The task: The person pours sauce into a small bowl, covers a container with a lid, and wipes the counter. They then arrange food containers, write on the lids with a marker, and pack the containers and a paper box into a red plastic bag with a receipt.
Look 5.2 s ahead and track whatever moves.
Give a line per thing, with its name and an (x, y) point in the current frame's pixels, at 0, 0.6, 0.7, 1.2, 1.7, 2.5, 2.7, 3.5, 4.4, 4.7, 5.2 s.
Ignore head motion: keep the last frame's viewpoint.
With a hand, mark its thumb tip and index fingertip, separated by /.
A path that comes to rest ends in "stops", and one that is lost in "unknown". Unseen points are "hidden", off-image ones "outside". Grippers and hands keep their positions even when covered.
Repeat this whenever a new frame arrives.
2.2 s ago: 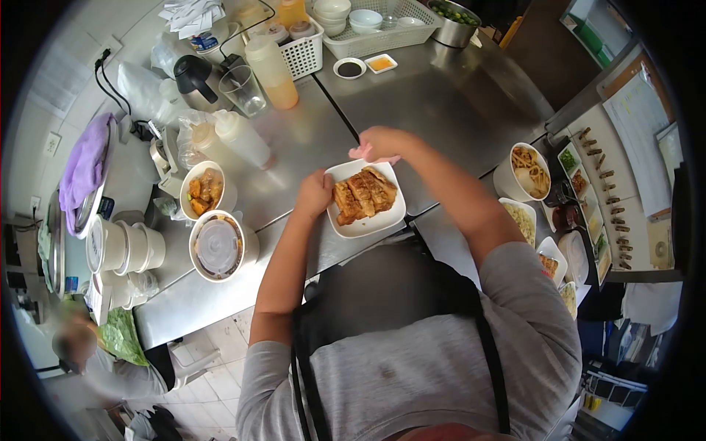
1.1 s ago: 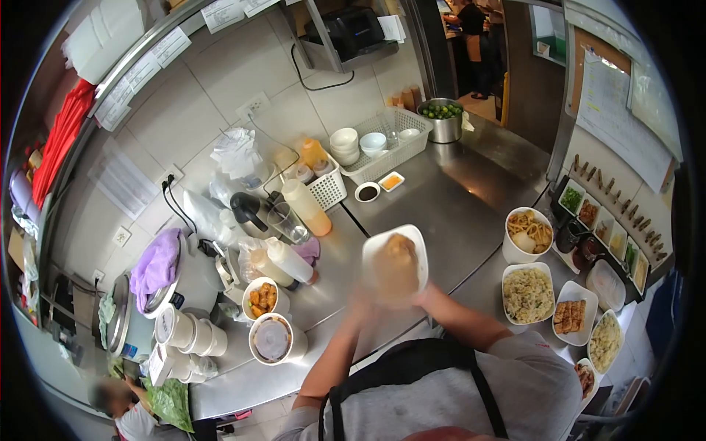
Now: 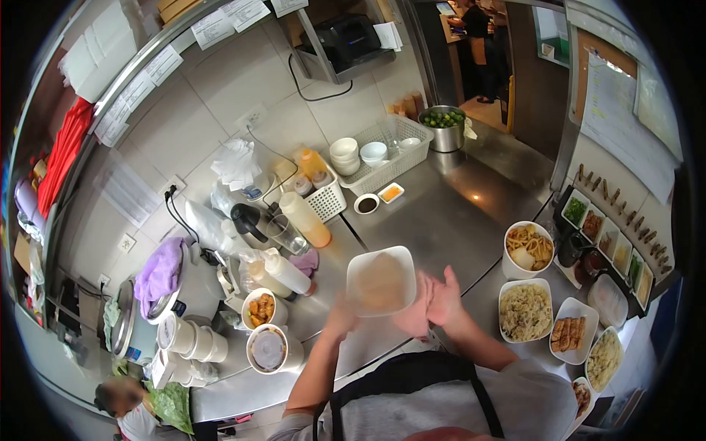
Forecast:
white square dish of sliced fried meat: (382, 282) (400, 280) (391, 270) (370, 263) (392, 252) (473, 197) (480, 188) (485, 183) (485, 183) (438, 229) (419, 241)
pink cloth: (417, 311) (392, 315) (388, 316) (424, 285) (415, 303) (422, 302) (422, 302) (422, 302) (422, 302) (422, 302) (450, 246)
wooden clothespin: hidden hidden hidden hidden hidden hidden (639, 221) (505, 172) (481, 177) (443, 191) (427, 207)
left hand: (357, 302)/(358, 293) (366, 296)/(369, 285) (359, 290)/(360, 280) (352, 288)/(346, 279) (371, 270)/(372, 265) (467, 209)/(466, 209) (480, 199)/(484, 204) (436, 182)/(435, 185) (429, 203)/(432, 210) (408, 223)/(414, 227) (386, 235)/(391, 239)
right hand: (444, 265)/(411, 270) (414, 261)/(377, 272) (416, 266)/(381, 270) (436, 257)/(418, 261) (423, 302)/(425, 283) (643, 228)/(647, 220) (641, 219)/(644, 218) (509, 161)/(511, 162) (483, 186)/(487, 193) (451, 237)/(454, 239) (444, 215)/(448, 220)

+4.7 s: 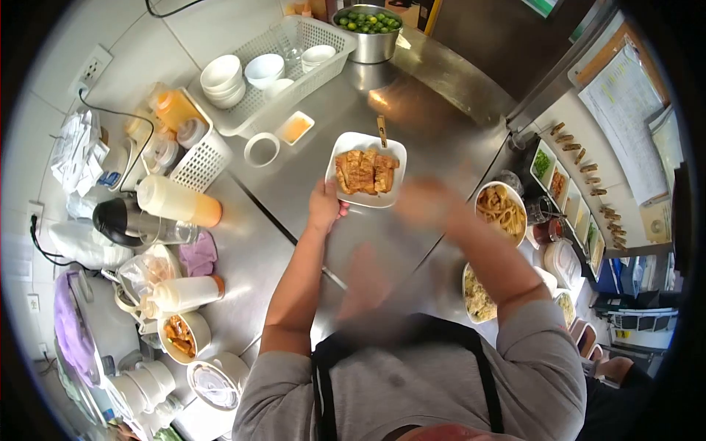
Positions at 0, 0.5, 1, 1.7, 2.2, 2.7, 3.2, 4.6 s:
white square dish of sliced fried meat: (366, 171) (347, 192) (357, 184) (404, 106) (454, 84) stops
pink cloth: (365, 281) (394, 209) (393, 234) (391, 247) (397, 255) (406, 259) (406, 259) (400, 282)
wooden clothespin: (382, 130) (359, 159) (364, 147) (410, 73) hidden hidden hidden (358, 169)
white square dish of roast chicken: (541, 376) (541, 376) (541, 376) (541, 376) (541, 376) (541, 376) (527, 377) (333, 240)
left hand: (331, 180)/(340, 182) (302, 206)/(309, 207) (318, 204)/(320, 202) (393, 120)/(395, 127) unknown
right hand: (404, 209)/(407, 209) (390, 173)/(393, 177) (389, 181)/(389, 183) (383, 263)/(400, 243) (402, 300)/(406, 275) (492, 385)/(481, 389) (515, 386)/(508, 381) (374, 278)/(379, 263)

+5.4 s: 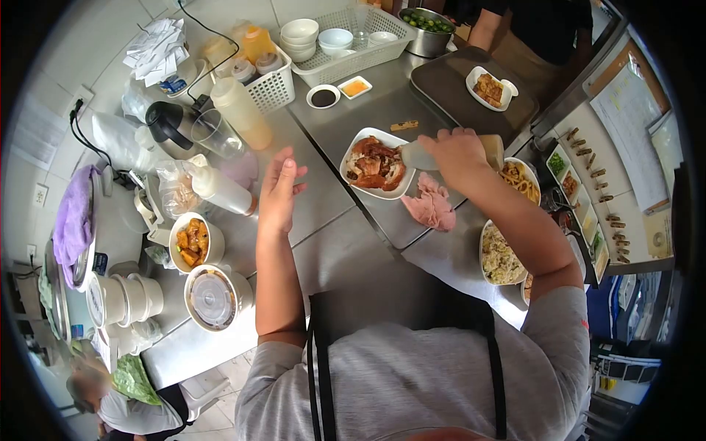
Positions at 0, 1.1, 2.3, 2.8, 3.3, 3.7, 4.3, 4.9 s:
pink cloth: (430, 205) (430, 205) (419, 197) (439, 203) (430, 186) (441, 190) (439, 197) (444, 220)
white square dish of roast chicken: (377, 164) (377, 164) (382, 163) (390, 179) (395, 190) (397, 191) (393, 210) (389, 188)
small yellowish squeeze bottle of dark sauce: (458, 152) (329, 155) (245, 141) stops
left hand: (288, 159)/(291, 151) (336, 144)/(306, 121) (346, 156)/(346, 162) (360, 178)/(357, 189) (370, 164)/(369, 171) (367, 179)/(364, 183) (386, 169)/(380, 171) (355, 167)/(351, 175)
right hand: (444, 163)/(428, 141) (420, 197)/(429, 170) (411, 172)/(414, 170) (444, 173)/(443, 172) (398, 152)/(392, 145) (429, 169)/(430, 167) (407, 171)/(405, 168) (437, 192)/(440, 188)

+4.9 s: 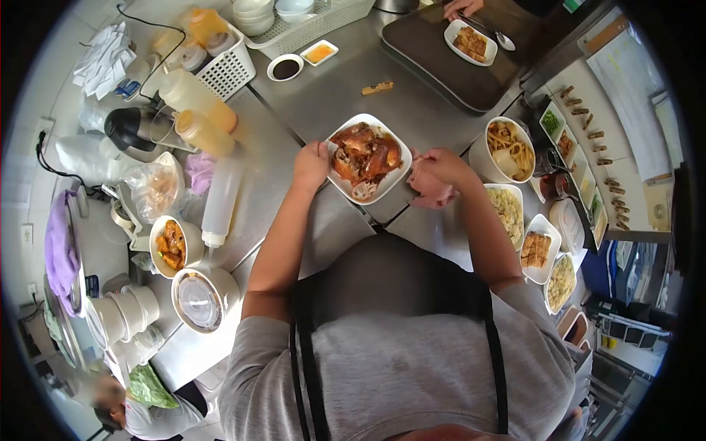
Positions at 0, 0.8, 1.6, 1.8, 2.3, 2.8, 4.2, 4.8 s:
pink cloth: (430, 187) (412, 185) stops
white square dish of roast chicken: (365, 159) (366, 126) (454, 56) stops
small white sauce bowl: hidden hidden hidden hidden (293, 2) (327, 77) (286, 91) (286, 91)
small white sauce bowl: hidden hidden hidden hidden (295, 3) (330, 81) stops
small white sauce bowl: hidden hidden hidden hidden (293, 8) (335, 92) (343, 59) (343, 59)
left hand: (325, 141)/(322, 150) (330, 137)/(338, 136) (298, 23)/(287, 25) (302, 29)/(293, 30) (288, 11)/(284, 11) (310, 86)/(313, 77) (207, 11)/(195, 11) outside
right hand: (420, 159)/(423, 154) (392, 154)/(395, 125) (458, 73)/(467, 70) (449, 72)/(451, 75) (400, 179)/(403, 177) (347, 107)/(348, 96) (360, 85)/(352, 77) (343, 76)/(338, 72)

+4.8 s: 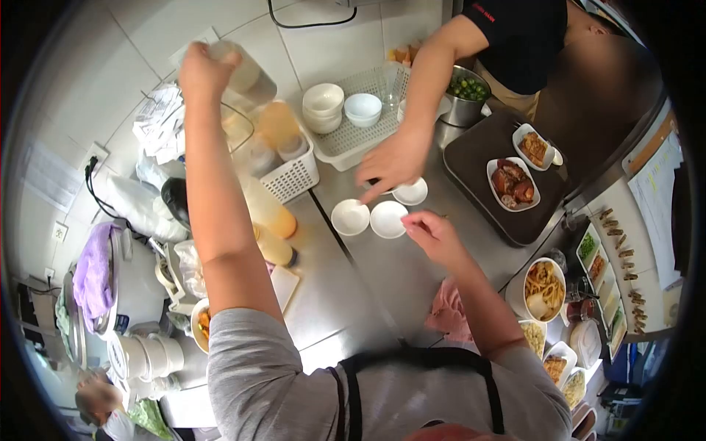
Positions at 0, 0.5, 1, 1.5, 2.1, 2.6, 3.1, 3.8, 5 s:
translucent white squeeze bottle: (284, 289) (284, 289) (284, 289) (284, 289) (284, 289) (284, 289) (284, 289) hidden (275, 304)
small white sauce bowl: (350, 217) (350, 216) (351, 215) (356, 208) (359, 201) stops
large squeeze bottle of brown sauce: (243, 75) (427, 195) (450, 184) (457, 178) (464, 157) (446, 169) (407, 146) (340, 95) hidden
left hand: (235, 56)/(206, 50) (398, 230)/(375, 185) (347, 219)/(329, 211) (350, 210)/(332, 206) (350, 205)/(342, 204) (350, 202)/(347, 202) (333, 207)/(332, 204) (275, 97)/(278, 95) (168, 342)/(150, 307)
right hand: (409, 230)/(404, 222) (464, 180)/(432, 169) (437, 190)/(456, 173) (451, 180)/(467, 166) (453, 160)/(475, 147) (446, 165)/(461, 158) (393, 155)/(415, 135) (382, 170)/(379, 144) (281, 311)/(258, 300)

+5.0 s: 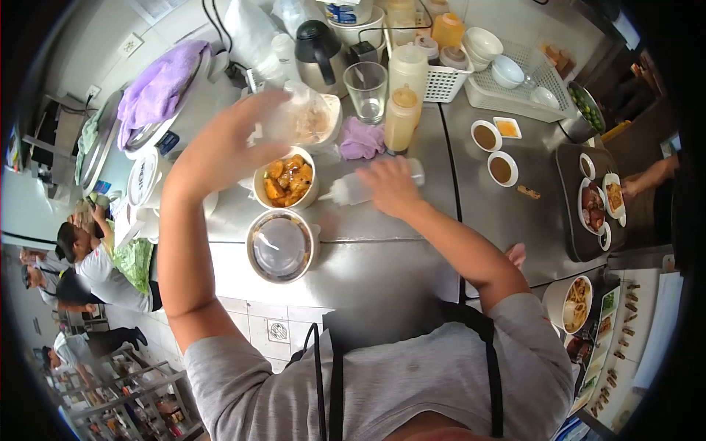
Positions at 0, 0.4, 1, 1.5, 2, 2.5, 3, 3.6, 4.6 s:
translucent white squeeze bottle: (375, 182) (438, 127) (430, 128) stops
white paper tub with clear lid: (280, 245) (280, 245) (295, 248) (299, 249) (299, 249) (299, 249) (299, 249) (321, 248) (329, 250)
left hand: (288, 146)/(284, 96) (218, 218)/(223, 210) (266, 245)/(271, 235) (246, 250)/(256, 241) (232, 181)/(243, 181) (255, 148)/(256, 153) (259, 165)/(263, 165) (296, 226)/(299, 225) outside
right hand: (378, 192)/(363, 169) (424, 138)/(455, 121) (310, 249)/(297, 227) (250, 126)/(267, 129) (204, 183)/(213, 190) (233, 260)/(244, 265) (297, 311)/(303, 316) (342, 277)/(348, 271) (340, 273)/(370, 256)

